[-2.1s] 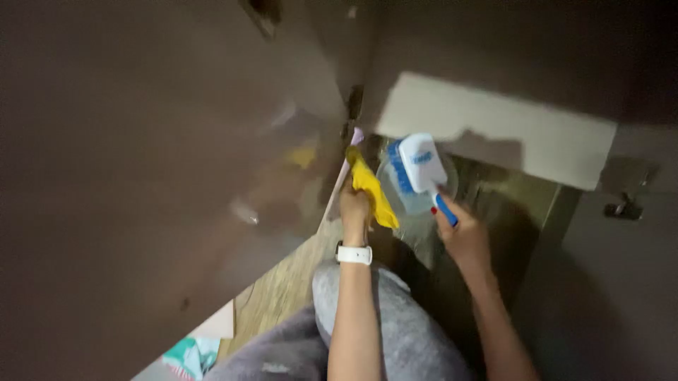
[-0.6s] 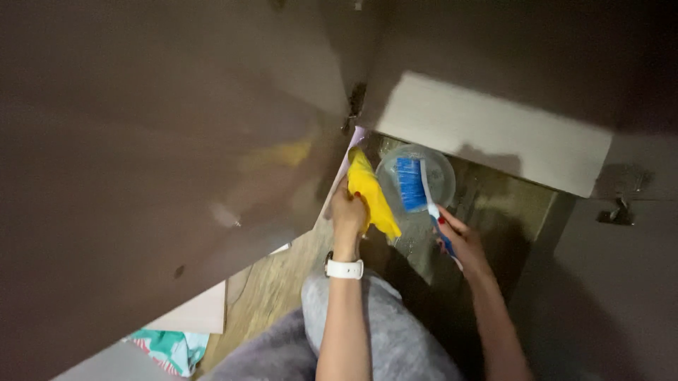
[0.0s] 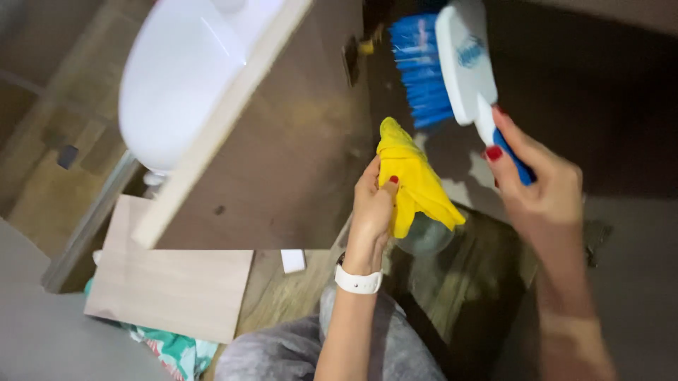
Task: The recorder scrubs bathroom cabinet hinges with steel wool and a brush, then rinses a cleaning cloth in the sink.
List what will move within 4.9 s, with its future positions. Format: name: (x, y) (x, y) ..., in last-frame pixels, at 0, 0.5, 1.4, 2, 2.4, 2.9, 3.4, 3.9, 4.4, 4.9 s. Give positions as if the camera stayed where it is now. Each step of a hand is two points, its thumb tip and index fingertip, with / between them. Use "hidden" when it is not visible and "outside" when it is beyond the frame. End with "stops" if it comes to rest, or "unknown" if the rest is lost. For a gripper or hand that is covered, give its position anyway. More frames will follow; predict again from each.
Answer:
blue and white scrub brush: (464, 85) (449, 36) (438, 41) (438, 50) (440, 28) (424, 54) (449, 30) (442, 27) (434, 53) (429, 40)
yellow cleaning cloth: (411, 180) (415, 126) (420, 129) (416, 124) (412, 123) (409, 130) (413, 126) (412, 126) (407, 132) (406, 134)
left hand: (397, 180)/(397, 149) (396, 124)/(397, 94) (400, 127)/(405, 100) (403, 123)/(396, 82) (397, 127)/(393, 87) (394, 130)/(388, 88) (395, 131)/(393, 94) (398, 134)/(389, 96) (395, 129)/(391, 89) (394, 138)/(387, 98)
right hand: (493, 153)/(499, 116) (487, 96)/(485, 54) (480, 101)/(475, 60) (474, 122)/(468, 80) (460, 99)/(461, 60) (465, 123)/(459, 83) (476, 103)/(483, 60) (466, 101)/(471, 55) (463, 126)/(464, 86) (458, 115)/(462, 72)

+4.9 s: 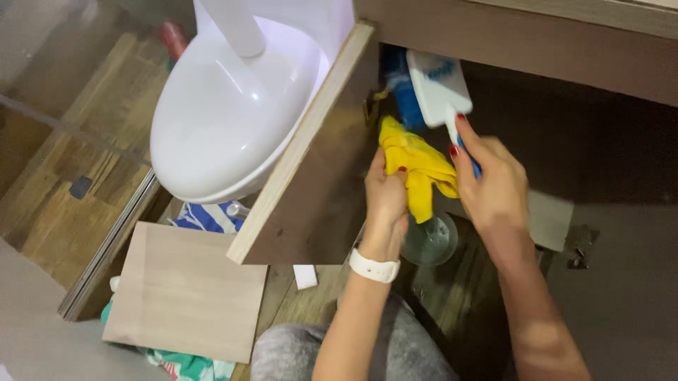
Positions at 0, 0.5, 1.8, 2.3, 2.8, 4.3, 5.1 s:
blue and white scrub brush: (436, 97) (425, 112) (436, 239) (435, 263) (414, 277) (300, 214) (287, 233)
yellow cleaning cloth: (416, 164) (412, 174) (373, 271) (376, 273) (363, 297) (303, 205) (299, 230)
gray steel wool pad: hidden hidden (323, 177) (323, 177) hidden hidden (313, 192)
left hand: (406, 168)/(399, 134) (411, 169)/(399, 139) (383, 270)/(364, 246) (377, 266)/(369, 240) (354, 299)/(345, 274) (306, 207)/(305, 203) (295, 228)/(296, 229)
right hand: (462, 154)/(463, 122) (447, 165)/(449, 134) (434, 272)/(437, 247) (442, 271)/(432, 275) (435, 307)/(423, 303) (314, 174)/(320, 168) (310, 178)/(307, 174)

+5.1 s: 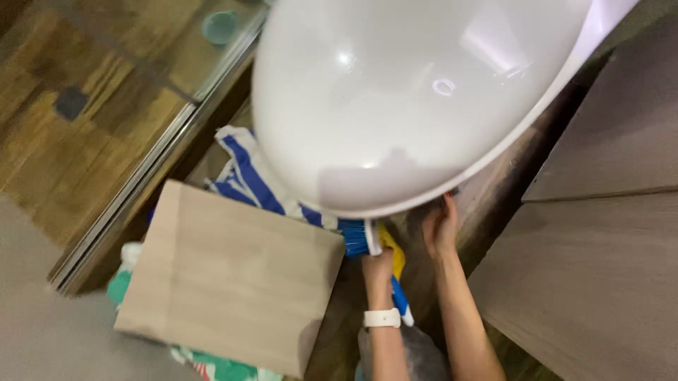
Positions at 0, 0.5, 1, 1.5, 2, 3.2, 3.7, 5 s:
blue and white scrub brush: (371, 249) (381, 361) outside (475, 328) (467, 315) (496, 314) outside outside
yellow cleaning cloth: (394, 252) outside outside (526, 377) (501, 368) (511, 353) outside outside
gray steel wool pad: (432, 206) (500, 354) (548, 268) (517, 272) (537, 283) (552, 288) (570, 294) outside
left hand: (389, 247)/(384, 245) (399, 329)/(393, 319) (504, 364)/(502, 364) (493, 333)/(487, 334) (465, 324)/(466, 321) (509, 318)/(469, 331) (590, 316)/(578, 304) outside
right hand: (447, 193)/(433, 181) (520, 348)/(505, 330) (539, 283)/(555, 261) (526, 285)/(518, 261) (559, 276)/(541, 267) (554, 292)/(555, 273) (560, 296)/(563, 280) outside

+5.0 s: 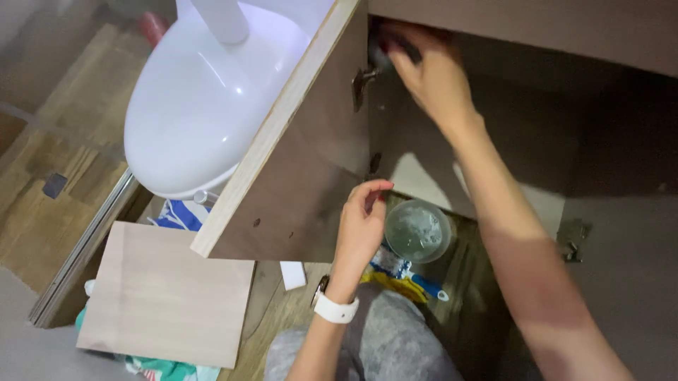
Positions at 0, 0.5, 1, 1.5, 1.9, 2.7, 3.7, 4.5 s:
gray steel wool pad: (390, 42) (403, 42) (397, 44) (394, 42) (387, 61) (404, 48) (453, 55) hidden
left hand: (380, 201)/(387, 185) (400, 189)/(412, 175) (414, 182)/(426, 166) (401, 179)/(413, 164) (406, 177)/(416, 163) (399, 175)/(411, 160) (380, 169)/(387, 155) (383, 169)/(389, 152)
right hand: (390, 46)/(391, 24) (391, 47)/(392, 20) (396, 58)/(393, 39) (402, 56)/(395, 40) (399, 50)/(398, 40) (398, 54)/(392, 40) (434, 36)/(449, 28) (397, 57)/(407, 54)

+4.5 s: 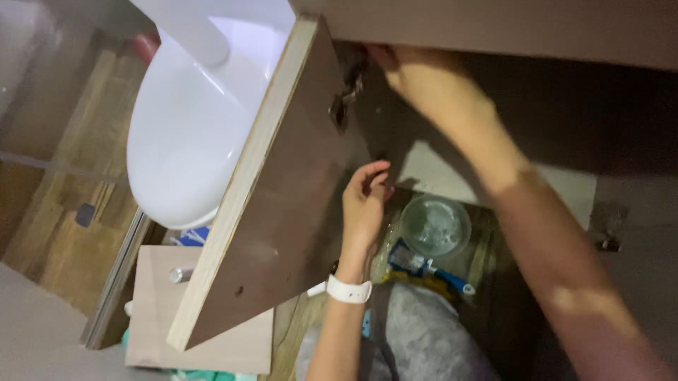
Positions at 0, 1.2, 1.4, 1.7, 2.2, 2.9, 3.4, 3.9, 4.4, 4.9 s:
gray steel wool pad: hidden (377, 70) (390, 87) (379, 68) (402, 117) (361, 125) (362, 117) (361, 105) (361, 144) (356, 147)
left hand: (382, 184)/(386, 165) (383, 175)/(367, 137) (378, 173)/(369, 142) (381, 172)/(374, 145) (374, 170)/(371, 156) (344, 178)/(355, 176) (354, 177)/(369, 173) (359, 186)/(361, 175) (359, 186)/(363, 167) (363, 192)/(362, 173)
right hand: (377, 69)/(389, 61) (377, 46)/(389, 38) (401, 54)/(398, 44) (387, 31)/(394, 20) (416, 102)/(414, 95) (366, 126)/(365, 111) (365, 122)/(351, 109) (356, 120)/(353, 104) (353, 119)/(349, 106) (348, 117)/(345, 105)

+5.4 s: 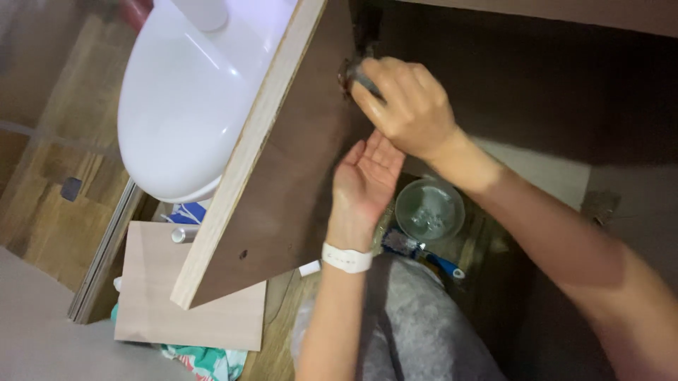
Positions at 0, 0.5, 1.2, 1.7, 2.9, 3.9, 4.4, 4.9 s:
gray steel wool pad: (366, 80) (386, 114) (377, 78) (374, 109) (406, 70) hidden hidden hidden
left hand: (361, 143)/(384, 125) (354, 133)/(359, 129) (357, 126)/(373, 101) (349, 148)/(365, 127) (349, 146)/(370, 130) (398, 128)/(419, 108) (365, 118)/(381, 92) (368, 124)/(383, 99)
right hand: (367, 97)/(360, 82) (366, 84)/(356, 78) (370, 89)/(365, 76) (364, 101)/(366, 85) (397, 74)/(387, 56) (415, 65)/(376, 42) (401, 60)/(378, 45) (406, 54)/(371, 36)

